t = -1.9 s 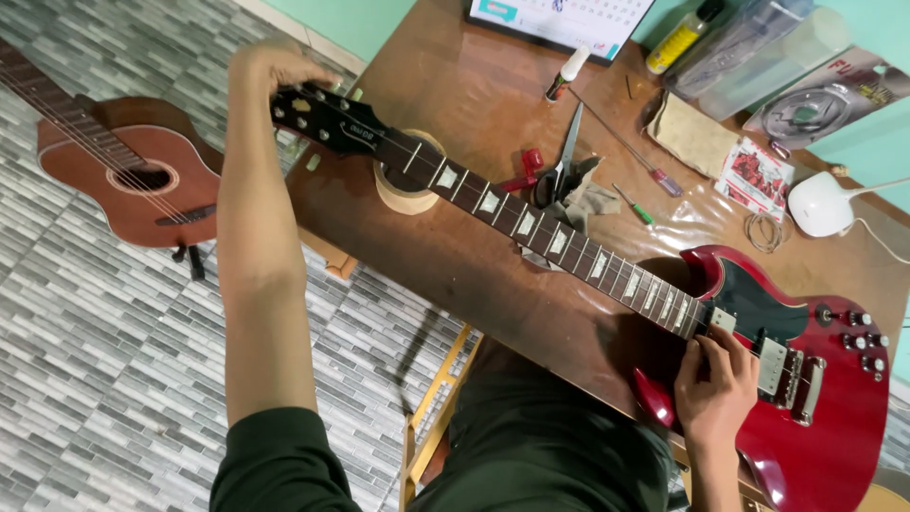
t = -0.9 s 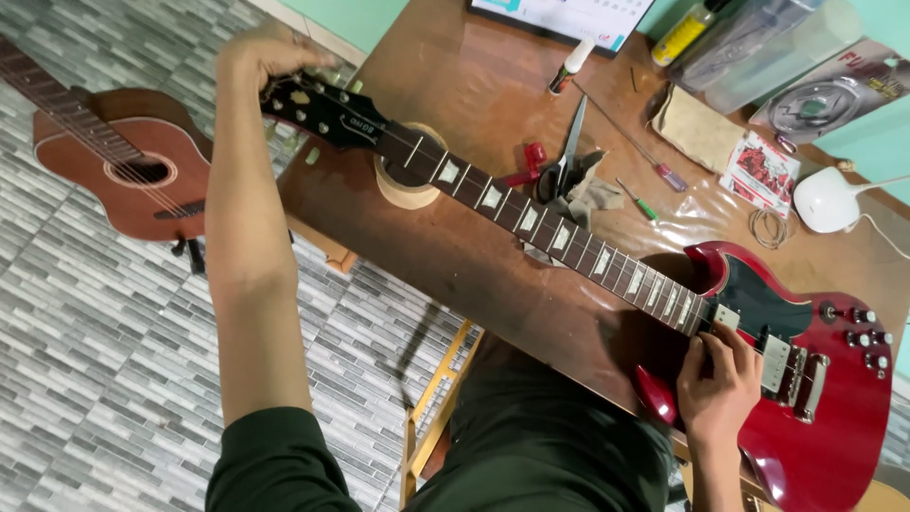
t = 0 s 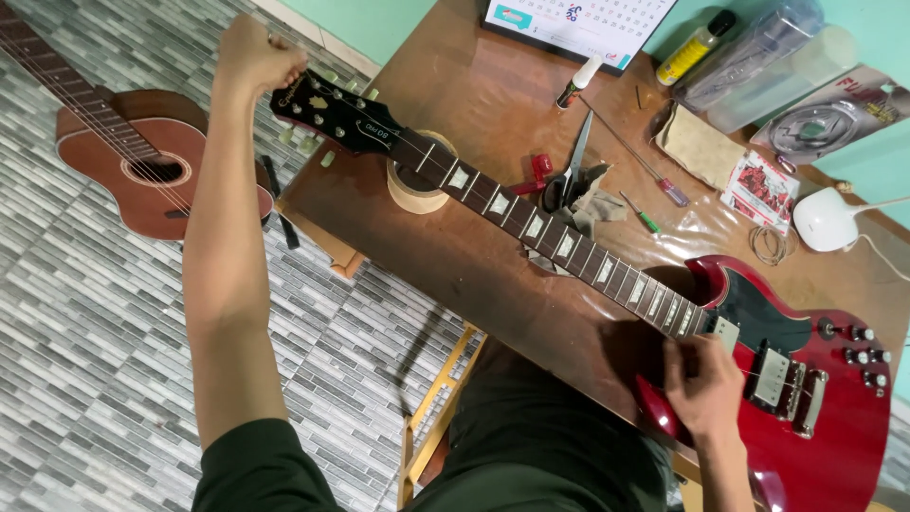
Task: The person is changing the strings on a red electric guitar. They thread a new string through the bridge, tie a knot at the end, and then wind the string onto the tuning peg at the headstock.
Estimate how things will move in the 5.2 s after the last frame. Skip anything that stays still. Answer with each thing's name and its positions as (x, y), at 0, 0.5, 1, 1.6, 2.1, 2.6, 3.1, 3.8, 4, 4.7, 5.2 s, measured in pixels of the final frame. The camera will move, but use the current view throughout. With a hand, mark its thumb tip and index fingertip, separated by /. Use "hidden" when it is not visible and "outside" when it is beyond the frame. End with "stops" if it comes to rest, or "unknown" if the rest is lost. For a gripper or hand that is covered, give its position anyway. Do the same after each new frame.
thin metal guitar string: (552, 259) (614, 312) (692, 348) (745, 453) (832, 509) (837, 506) (821, 507) outside outside (796, 502) (776, 506)
left hand: (297, 57)/(289, 70) (302, 71)/(308, 77) (409, 168)/(415, 166) (727, 459)/(728, 462) (827, 504)/(833, 499) (828, 504)/(829, 501) (819, 511)/(839, 509) outside outside (813, 507)/(802, 509) outside/(795, 509)
right hand: (671, 348)/(678, 347) (697, 391)/(699, 388) (754, 404)/(752, 404) (796, 492)/(768, 450) outside outside outside/(805, 497) outside/(801, 511) outside (777, 508)/(783, 504) (756, 504)/(757, 497)

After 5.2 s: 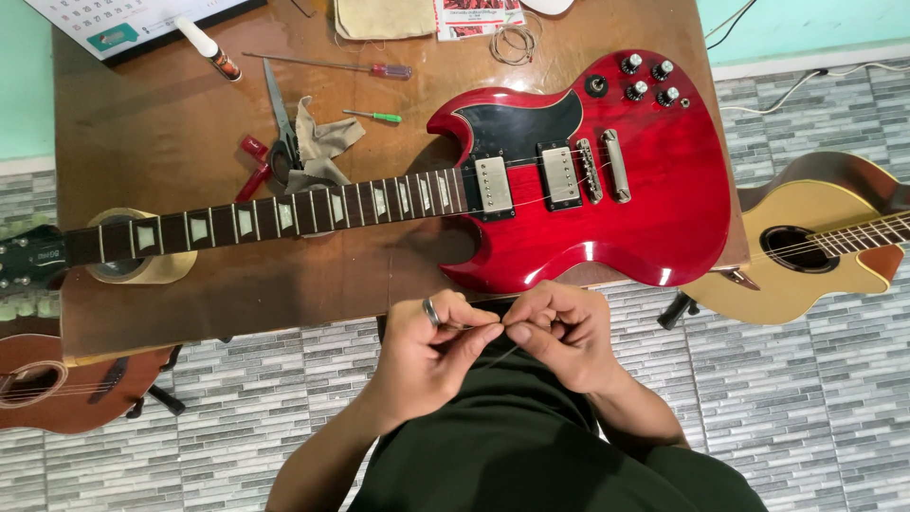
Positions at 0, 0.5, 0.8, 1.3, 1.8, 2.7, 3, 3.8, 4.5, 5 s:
thin metal guitar string: (503, 324) (496, 324) (493, 328) (484, 314) (487, 308) (490, 307) (492, 304) (491, 305) (483, 303) (481, 313)
left hand: (493, 327)/(493, 323) (483, 329)/(482, 330) (486, 338)/(479, 336) (472, 317)/(469, 320) (466, 314)/(465, 319) (473, 305)/(474, 309) (474, 304)/(476, 306) (484, 309)/(486, 309) (473, 303)/(480, 321) (468, 315)/(478, 324)
right hand: (511, 326)/(508, 320) (510, 324)/(494, 320) (507, 327)/(498, 328) (517, 316)/(498, 315) (506, 317)/(491, 303) (518, 304)/(504, 291) (505, 306)/(500, 295) (498, 306)/(497, 313) (488, 304)/(484, 301) (493, 313)/(485, 311)

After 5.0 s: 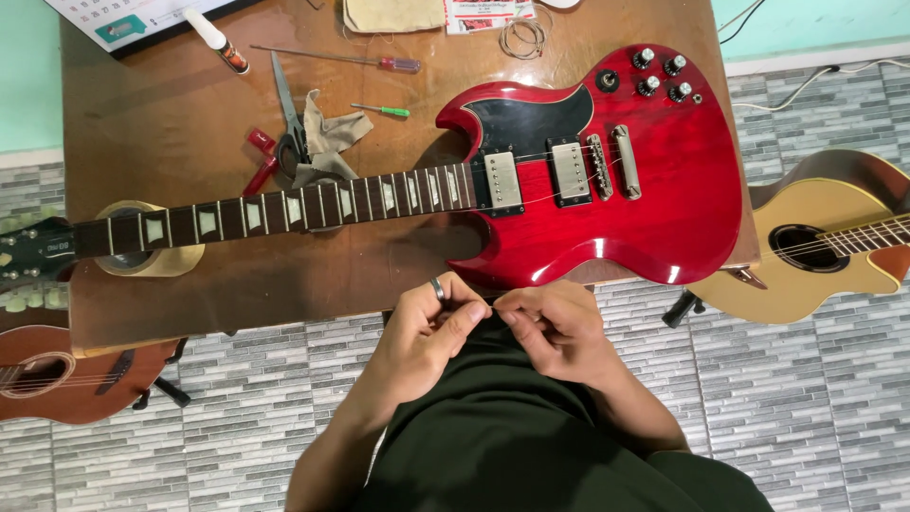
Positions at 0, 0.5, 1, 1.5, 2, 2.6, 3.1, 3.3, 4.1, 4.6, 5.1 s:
thin metal guitar string: (492, 309) (500, 307) (510, 281) (502, 274) (504, 278) (495, 290) (502, 294) (501, 297) (489, 290) (495, 302) (479, 313)
left hand: (478, 311)/(489, 320) (484, 305)/(494, 315) (459, 273)/(500, 284) (488, 291)/(500, 273) (498, 303)/(500, 280) (484, 304)/(491, 298) (485, 307)/(497, 305) (482, 304)/(494, 304) (472, 286)/(477, 294) (472, 299)/(486, 307) (454, 306)/(464, 320)
right hand: (504, 309)/(496, 307) (512, 311)/(506, 309) (524, 280)/(519, 275) (523, 269)/(517, 263) (511, 276)/(506, 267) (506, 287)/(500, 279) (514, 294)/(511, 282) (504, 299)/(500, 286) (514, 295)/(503, 289) (503, 307)/(505, 310) (506, 322)/(492, 324)

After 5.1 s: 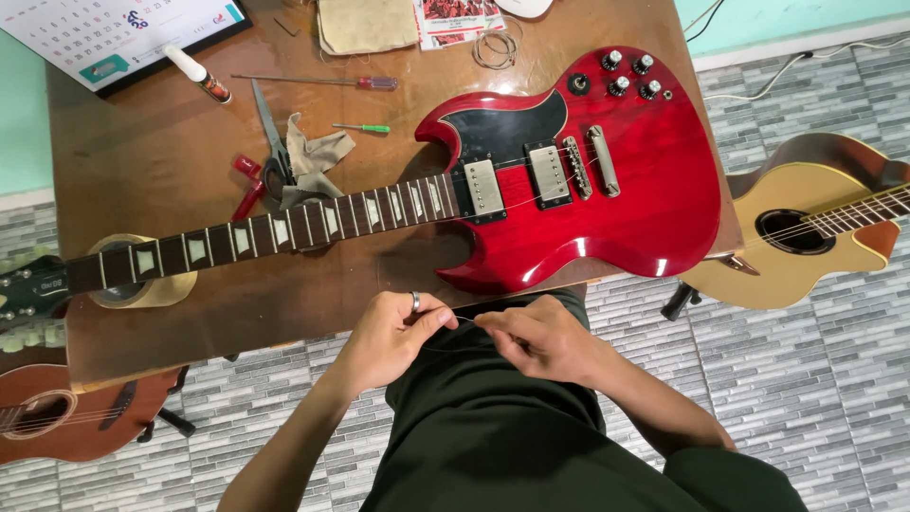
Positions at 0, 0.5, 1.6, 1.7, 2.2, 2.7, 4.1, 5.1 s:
thin metal guitar string: (466, 319) (472, 311) (482, 298) (484, 297) (481, 298) (482, 305) (499, 327) (479, 328)
left hand: (442, 314)/(453, 327) (441, 308)/(453, 325) (475, 298)/(486, 304) (474, 301)/(485, 291) (467, 298)/(470, 288) (469, 307)/(475, 306) (490, 330)/(496, 324) (467, 328)/(469, 331)
right hand: (492, 326)/(478, 329) (499, 320)/(488, 313) (484, 310)/(483, 308) (490, 305)/(490, 305) (491, 299)/(487, 289) (491, 305)/(489, 303) (502, 319)/(502, 314) (501, 331)/(482, 325)

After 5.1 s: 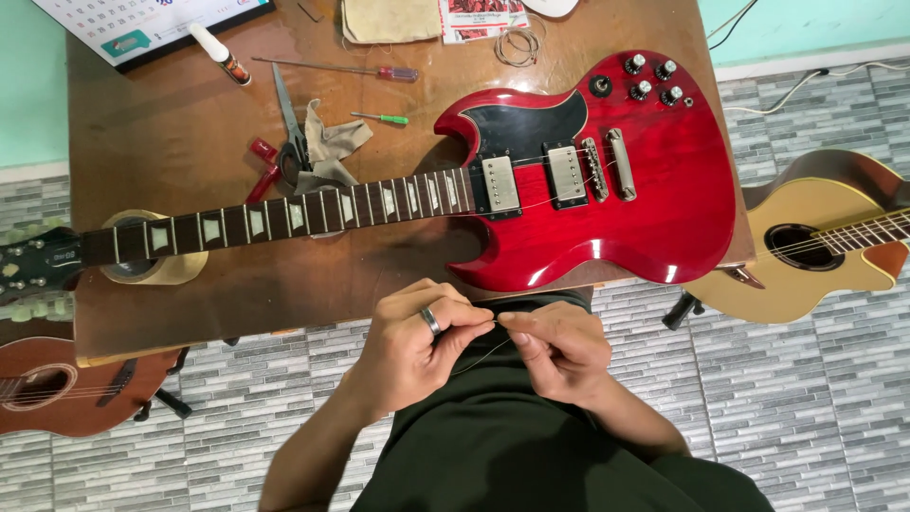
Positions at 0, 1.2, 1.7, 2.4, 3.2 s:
thin metal guitar string: (496, 319) (511, 339) (506, 323) (504, 316) (502, 311)
left hand: (486, 318)/(488, 321) (504, 335)/(494, 337) (499, 323)/(489, 328) (484, 321)/(479, 326) (487, 304)/(493, 306)
right hand: (517, 324)/(498, 317) (525, 335)/(515, 335) (532, 325)/(512, 316) (526, 321)/(511, 299) (510, 318)/(506, 304)

